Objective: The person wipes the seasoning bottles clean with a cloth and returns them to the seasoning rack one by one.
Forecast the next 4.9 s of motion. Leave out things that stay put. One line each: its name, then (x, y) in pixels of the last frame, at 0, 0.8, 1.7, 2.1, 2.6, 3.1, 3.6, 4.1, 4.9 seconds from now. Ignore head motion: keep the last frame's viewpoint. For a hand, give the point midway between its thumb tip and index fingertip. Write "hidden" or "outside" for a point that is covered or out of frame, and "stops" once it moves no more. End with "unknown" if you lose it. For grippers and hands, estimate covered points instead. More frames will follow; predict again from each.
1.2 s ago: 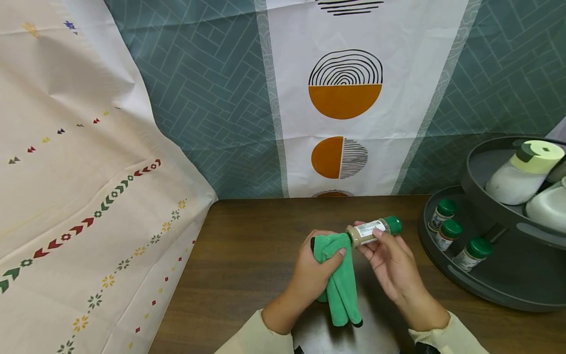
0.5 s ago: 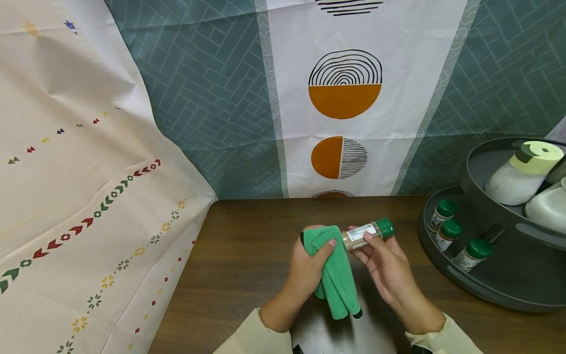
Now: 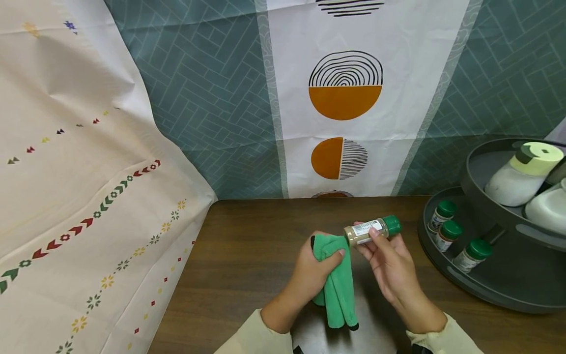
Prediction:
green cleaning cloth: (337, 277) (334, 274) (337, 284) (330, 280) (301, 277) (283, 281) stops
green-capped bottle of beige seasoning: (372, 230) (369, 233) (373, 232) (396, 231) (438, 245) (484, 263) (526, 266) (518, 263) (482, 255)
left hand: (339, 247) (336, 244) (343, 252) (330, 246) (296, 246) (280, 255) (276, 255) (276, 257) (275, 252)
right hand: (372, 225) (367, 228) (371, 225) (391, 225) (431, 238) (478, 254) (522, 261) (512, 259) (483, 255)

